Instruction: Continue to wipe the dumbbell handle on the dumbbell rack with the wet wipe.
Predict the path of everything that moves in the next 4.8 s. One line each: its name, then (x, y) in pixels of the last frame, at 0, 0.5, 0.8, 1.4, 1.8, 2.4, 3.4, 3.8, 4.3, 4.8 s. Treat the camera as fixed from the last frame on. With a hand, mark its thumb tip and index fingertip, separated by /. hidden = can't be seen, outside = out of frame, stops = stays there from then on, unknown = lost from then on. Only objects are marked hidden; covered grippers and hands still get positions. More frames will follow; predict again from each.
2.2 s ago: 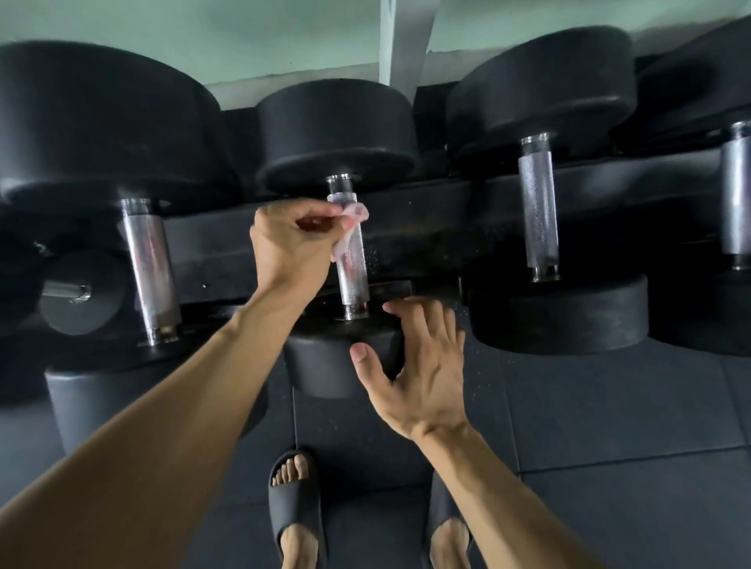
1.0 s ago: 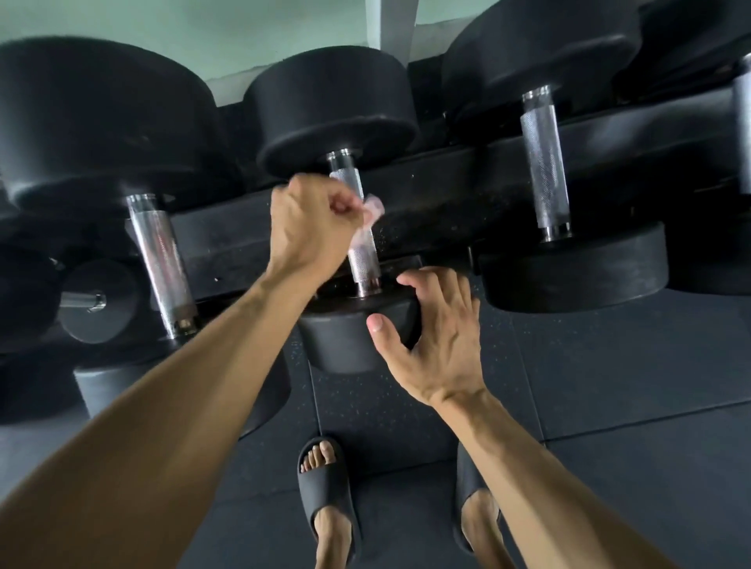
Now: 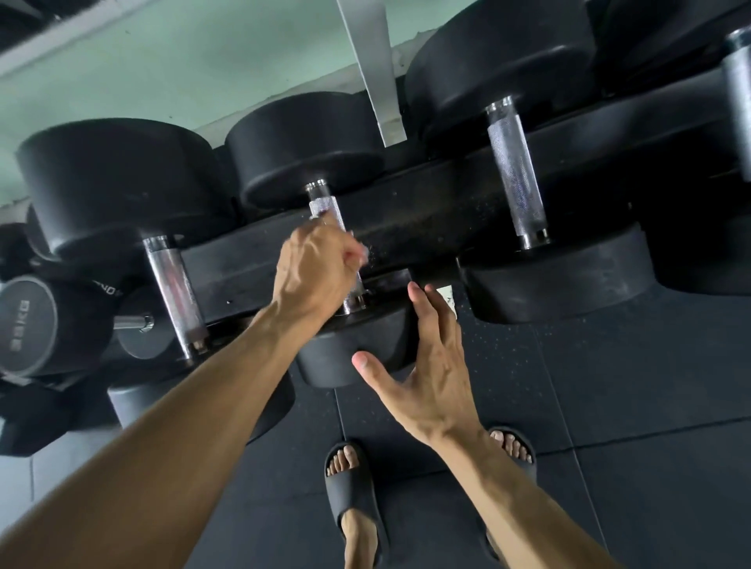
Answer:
pink-stained wet wipe: (360, 255) (365, 294) (296, 310) (158, 338) (193, 266) (197, 303) (181, 257) (181, 261) (202, 340) (203, 316)
left hand: (359, 251)/(365, 252) (364, 288)/(362, 291) (306, 291)/(292, 293) (130, 336)/(132, 342) (148, 347)/(159, 368) (132, 353)/(155, 368) (140, 351)/(157, 364) (139, 353)/(156, 367) (133, 354)/(155, 366) (140, 353)/(154, 367)
right hand: (357, 355)/(411, 278) (352, 356)/(407, 279) (282, 348)/(301, 283) (154, 328)/(164, 336) (191, 250)/(194, 257) (194, 305)/(186, 301) (180, 246)/(177, 248) (184, 248)/(173, 250) (209, 336)/(206, 336) (210, 312)/(197, 309)

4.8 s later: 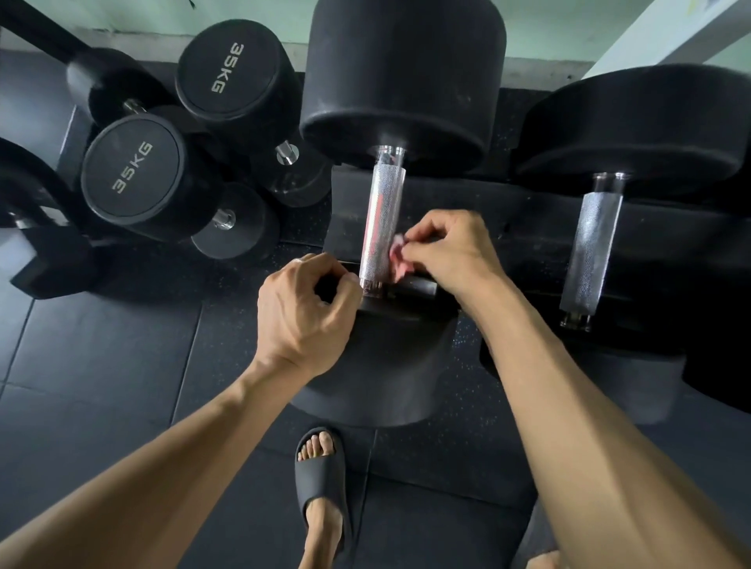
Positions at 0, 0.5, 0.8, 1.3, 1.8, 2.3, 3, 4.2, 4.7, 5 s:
pink-stained wet wipe: (399, 258) (398, 260) (403, 227) (405, 217) (413, 183) (410, 200) (369, 247) (411, 234) (422, 246) (384, 268)
left hand: (348, 272)/(347, 293) (349, 272)/(348, 290) (347, 273)/(348, 292) (348, 271)/(348, 292) (348, 273)/(348, 293) (346, 274)/(348, 293) (346, 273)/(348, 294) (349, 278)/(346, 303) (360, 272)/(359, 293) (391, 279)/(391, 235)
right hand: (403, 257)/(404, 249) (402, 267)/(395, 254) (399, 236)/(400, 216) (399, 234)/(395, 201) (395, 189)/(403, 176) (401, 217)/(403, 198) (398, 264)/(384, 241) (412, 237)/(396, 208) (430, 239)/(429, 216) (384, 252)/(389, 239)

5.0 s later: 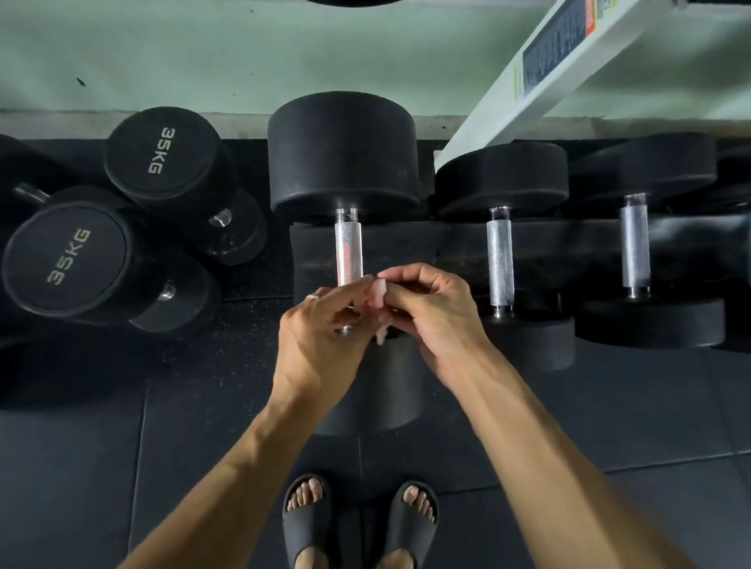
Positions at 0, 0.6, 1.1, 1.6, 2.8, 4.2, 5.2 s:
pink-stained wet wipe: (378, 302) (326, 252) (343, 255) (342, 231) (338, 310) (334, 231) (334, 252)
left hand: (386, 308)/(376, 276) (333, 246)/(324, 247) (345, 267)/(353, 257) (345, 255)/(353, 234) (329, 319)/(343, 308) (334, 240)/(336, 229) (335, 262)/(336, 250)
right hand: (374, 290)/(378, 280) (383, 313)/(377, 305) (391, 319)/(384, 316) (388, 318)/(380, 317) (382, 319)/(378, 326) (384, 320)/(378, 330) (351, 347)/(385, 317)

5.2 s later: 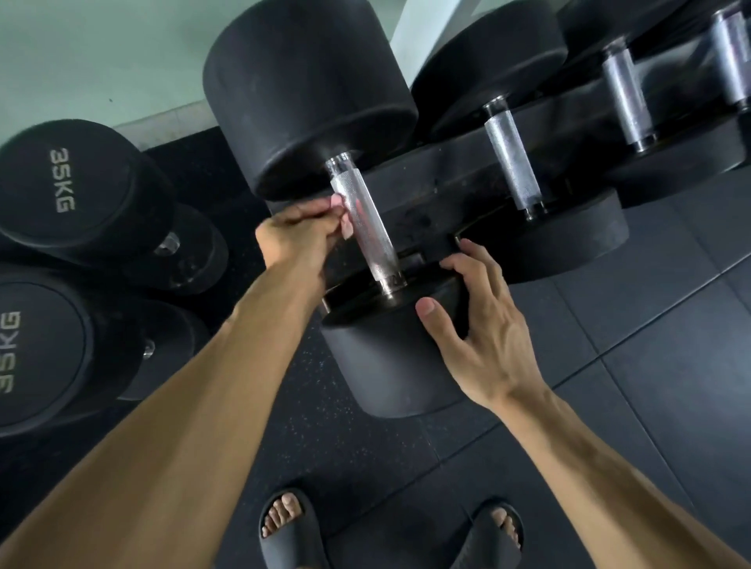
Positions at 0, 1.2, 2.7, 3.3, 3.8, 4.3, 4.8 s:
pink-stained wet wipe: (341, 215) (353, 219) (348, 189) (356, 179) (378, 225) (365, 191) (393, 258)
left hand: (345, 226)/(343, 211) (354, 213)/(343, 205) (353, 185)/(346, 168) (345, 203)/(358, 167) (380, 221)/(379, 215) (360, 176)/(359, 178) (383, 256)/(401, 255)
right hand: (428, 302)/(440, 258) (430, 287)/(459, 221) (439, 250)/(423, 246) (444, 252)/(423, 253) (438, 256)/(423, 257) (443, 256)/(427, 259) (480, 259)/(463, 236)

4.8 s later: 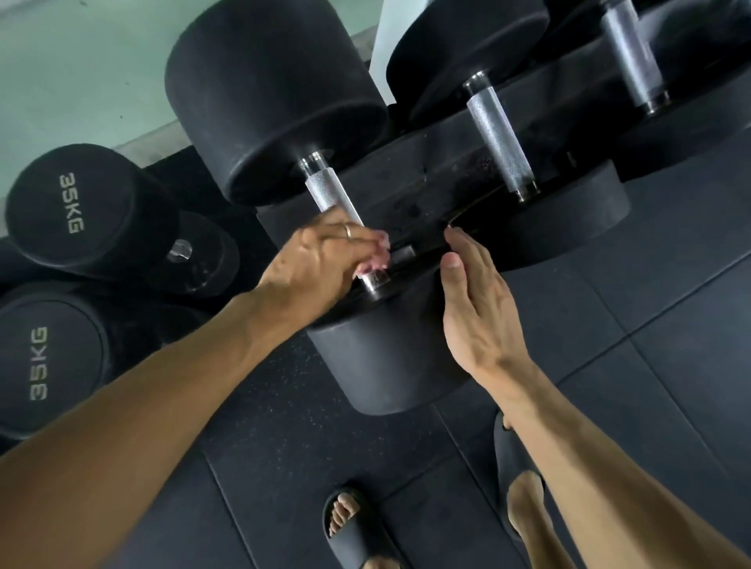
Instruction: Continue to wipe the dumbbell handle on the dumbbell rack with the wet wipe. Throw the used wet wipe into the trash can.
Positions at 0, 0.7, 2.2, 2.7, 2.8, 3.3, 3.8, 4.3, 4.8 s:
pink-stained wet wipe: (374, 255) (373, 214) outside hidden hidden outside outside outside outside
left hand: (364, 253)/(382, 252) (379, 203)/(370, 220) outside outside outside outside outside outside outside
right hand: (454, 252)/(444, 227) (457, 259)/(450, 232) outside unknown

